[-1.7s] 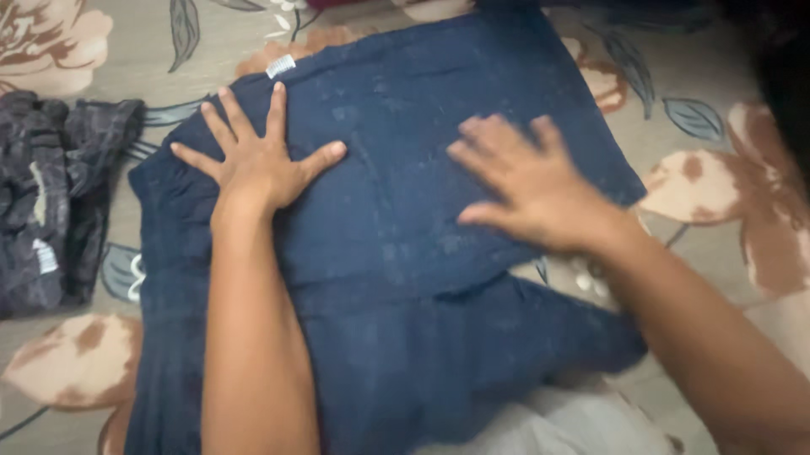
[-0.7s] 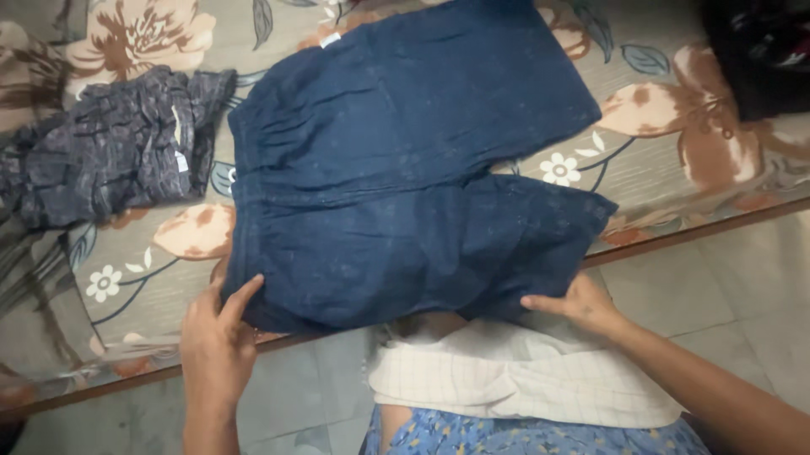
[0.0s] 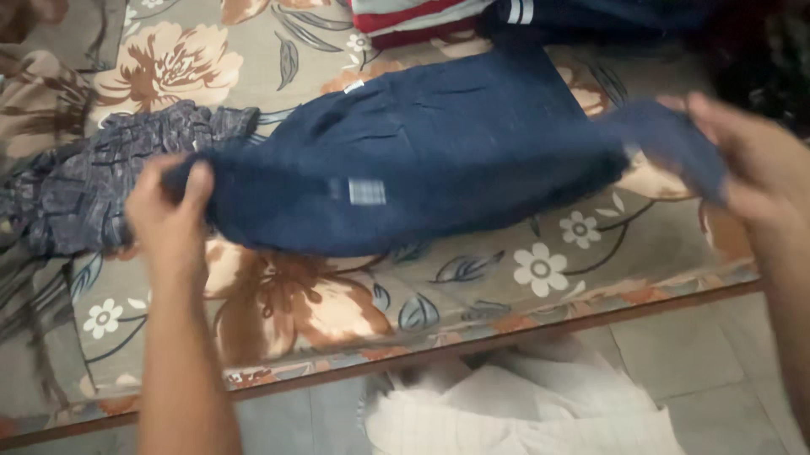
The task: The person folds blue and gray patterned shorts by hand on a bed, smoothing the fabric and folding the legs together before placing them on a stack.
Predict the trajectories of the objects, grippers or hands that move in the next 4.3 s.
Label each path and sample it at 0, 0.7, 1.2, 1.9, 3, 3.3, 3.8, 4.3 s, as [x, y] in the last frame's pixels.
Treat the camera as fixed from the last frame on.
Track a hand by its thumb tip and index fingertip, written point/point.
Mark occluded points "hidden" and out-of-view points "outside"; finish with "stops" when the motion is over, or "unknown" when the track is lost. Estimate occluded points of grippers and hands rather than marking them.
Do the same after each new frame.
navy blue shorts: [418, 164] [420, 156] [440, 162] [438, 240] [436, 225] [440, 226] [449, 215] [458, 221]
left hand: [207, 174]/[194, 167] [251, 154]/[240, 151] [283, 164]/[239, 151] [275, 231]/[242, 199] [373, 242]/[348, 196] [386, 233]/[357, 189] [366, 189]/[348, 140] [333, 203]/[308, 173]
right hand: [695, 110]/[669, 124] [549, 154]/[575, 133] [554, 139]/[595, 121] [594, 152]/[604, 129] [481, 217]/[488, 170] [543, 202]/[566, 155] [571, 201]/[611, 151] [533, 152]/[540, 122]

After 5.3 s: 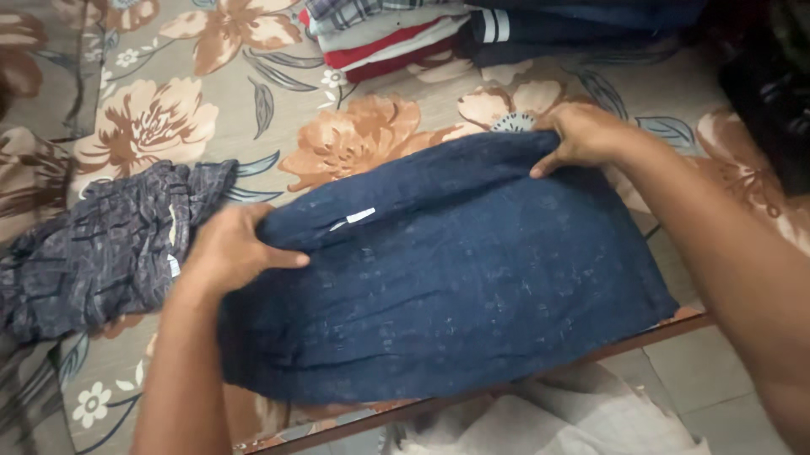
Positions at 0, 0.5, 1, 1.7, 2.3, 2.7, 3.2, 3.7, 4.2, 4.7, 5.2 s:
navy blue shorts: [443, 272] [459, 170] [445, 248] [434, 259] [424, 259] [425, 266] [373, 284] [330, 302] [302, 325] [306, 327] [306, 313]
left hand: [300, 262]/[280, 221] [190, 300]/[183, 306] [293, 341]/[252, 305] [247, 316]/[202, 294] [230, 295]/[238, 272] [221, 269]/[243, 261] [230, 283]/[235, 265] [202, 327]/[198, 297] [221, 305]/[191, 290] [211, 305]/[190, 294] [208, 279]/[185, 283]
right hand: [533, 176]/[533, 120] [737, 151]/[729, 97] [531, 276]/[512, 231] [442, 303]/[424, 254] [435, 298]/[419, 253] [334, 282]/[315, 228] [281, 256]/[272, 219] [241, 269]/[255, 262] [242, 261]/[253, 265] [256, 266]/[247, 251] [233, 260]/[221, 250]

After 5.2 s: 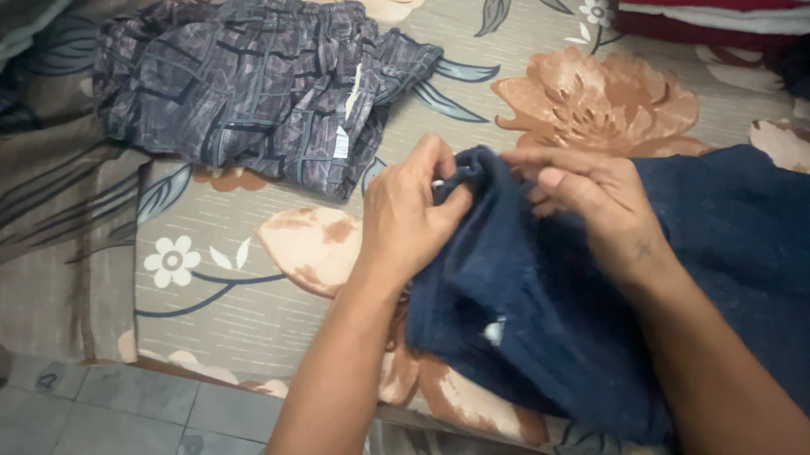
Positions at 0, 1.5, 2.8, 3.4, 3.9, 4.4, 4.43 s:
navy blue shorts: [607, 303] [741, 263] [627, 259] [613, 262] [660, 397] [734, 364] [774, 346]
left hand: [467, 183]/[441, 172] [718, 247]/[685, 177] [473, 223]/[429, 179] [602, 300]/[582, 229] [779, 331]/[756, 222] outside/[803, 171] outside
right hand: [539, 184]/[510, 159] [755, 280]/[771, 223] [507, 300]/[522, 221] [688, 261]/[721, 210] outside/[797, 373] outside outside

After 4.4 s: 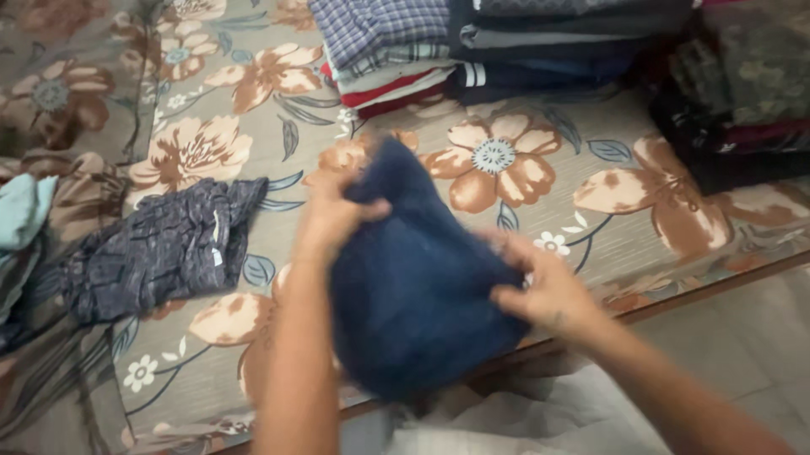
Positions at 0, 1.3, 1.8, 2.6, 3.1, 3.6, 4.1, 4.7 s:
navy blue shorts: [418, 278] [441, 237] [437, 254] [435, 189] outside [338, 78] stops
gray patterned shorts: [167, 249] [167, 249] [167, 249] [167, 249] [167, 249] hidden hidden [387, 226]
left hand: [390, 213]/[375, 176] [367, 272]/[353, 278] [372, 287]/[335, 285] [350, 202]/[340, 170] [347, 20]/outside [385, 141]/[369, 116] [351, 175]/[341, 170] [315, 195]/[303, 180]
right hand: [498, 299]/[484, 247] [533, 264]/[543, 254] [493, 252]/[510, 227] [509, 149]/[491, 116] outside [399, 203]/[388, 177] [357, 228]/[356, 223] [420, 178]/[415, 154]

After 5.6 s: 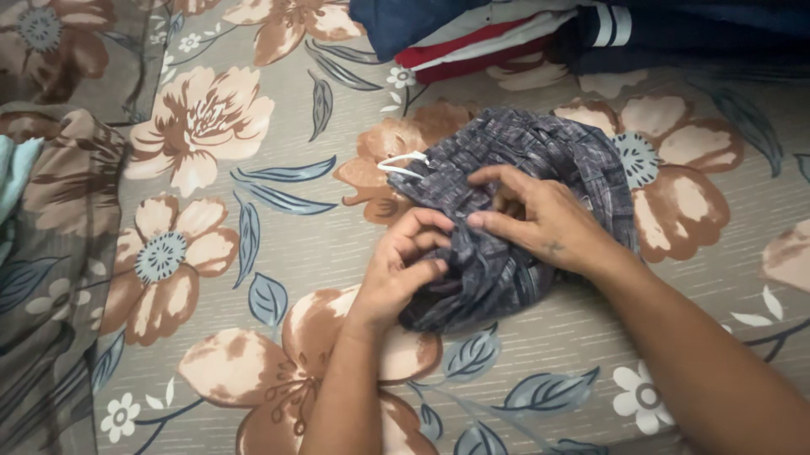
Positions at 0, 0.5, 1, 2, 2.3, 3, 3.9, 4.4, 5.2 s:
gray patterned shorts: [513, 221] [493, 226] [485, 230] [469, 250] [488, 245] [376, 267] [482, 273] [433, 296] [439, 225]
left hand: [444, 269]/[449, 228] [392, 243]/[396, 216] [387, 226]/[384, 185] [367, 271]/[366, 198] [421, 308]/[412, 232] [156, 266]/[138, 258] [356, 422]/[393, 371] [310, 239]/[247, 209] [296, 243]/[268, 211]
right hand: [473, 227]/[472, 181] [495, 204]/[487, 196] [533, 171]/[543, 146] [492, 207]/[485, 187] [464, 277]/[446, 264] [507, 202]/[506, 136] [637, 127]/[656, 77] [485, 238]/[486, 178] [616, 180]/[635, 124]

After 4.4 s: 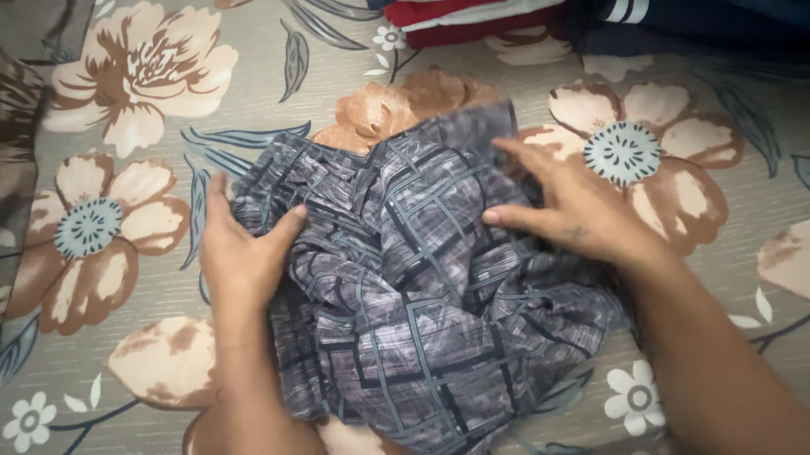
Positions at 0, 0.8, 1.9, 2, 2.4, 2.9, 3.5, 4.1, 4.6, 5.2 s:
gray patterned shorts: [418, 278] [434, 205] [507, 251] [504, 272] [528, 294] [522, 279] [489, 253] [469, 230] [467, 222] [483, 229]
left hand: [299, 209]/[226, 170] [282, 212]/[250, 175] outside/[230, 410] outside/[228, 442] [469, 389]/[444, 325] [519, 412]/[481, 316] [459, 171]/[441, 133] [332, 121]/[300, 95] [257, 122]/[251, 116] [497, 226]/[488, 164]
right hand: [493, 219]/[497, 154] [627, 167]/[654, 109] [806, 268]/outside outside [492, 436]/[483, 346] [590, 348]/[596, 274] [504, 165]/[495, 123] [522, 128]/[529, 85] [567, 82]/[581, 24] [588, 209]/[557, 178]

